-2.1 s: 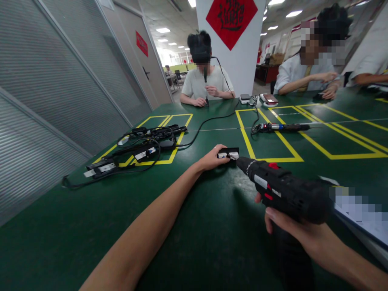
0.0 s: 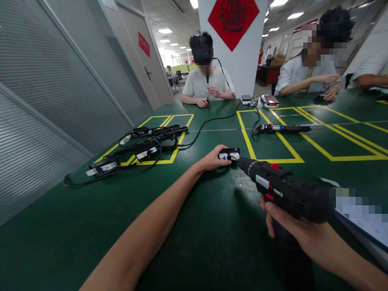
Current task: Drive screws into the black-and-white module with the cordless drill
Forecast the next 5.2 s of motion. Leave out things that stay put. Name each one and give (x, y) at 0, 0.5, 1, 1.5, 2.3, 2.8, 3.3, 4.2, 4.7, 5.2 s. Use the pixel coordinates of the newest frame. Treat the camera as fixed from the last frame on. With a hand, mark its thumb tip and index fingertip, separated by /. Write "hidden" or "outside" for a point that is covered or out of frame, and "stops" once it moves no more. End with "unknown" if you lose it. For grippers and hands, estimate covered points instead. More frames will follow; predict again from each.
black and red cordless drill: (287, 194) (288, 194) (288, 194) (289, 193) (290, 193) (289, 193) (289, 194) (294, 191) (294, 191) (295, 197)
right hand: (267, 203)/(279, 237) (267, 203)/(280, 238) (268, 203)/(281, 238) (269, 202)/(280, 235) (268, 203)/(279, 236) (269, 204)/(280, 236) (269, 204)/(282, 237) (274, 196)/(277, 226) (275, 197)/(271, 215) (273, 207)/(284, 237)

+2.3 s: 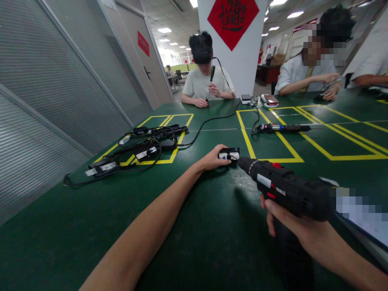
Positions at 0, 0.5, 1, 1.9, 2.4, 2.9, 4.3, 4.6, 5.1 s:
right hand: (267, 202)/(279, 236) (269, 203)/(279, 235) (269, 203)/(281, 236) (274, 196)/(277, 225) (275, 196)/(271, 215) (273, 207)/(284, 236) (274, 205)/(281, 231) (273, 204)/(282, 232) (270, 205)/(279, 231)

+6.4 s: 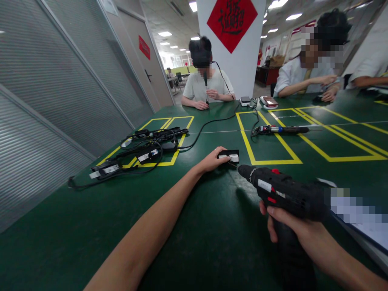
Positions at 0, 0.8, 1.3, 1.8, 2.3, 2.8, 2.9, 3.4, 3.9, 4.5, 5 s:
right hand: (268, 204)/(263, 213) (269, 205)/(265, 213) (267, 206)/(264, 214) (267, 206)/(264, 214) (268, 205)/(265, 213) (267, 207)/(265, 222) (266, 206)/(264, 221) (268, 204)/(265, 212) stops

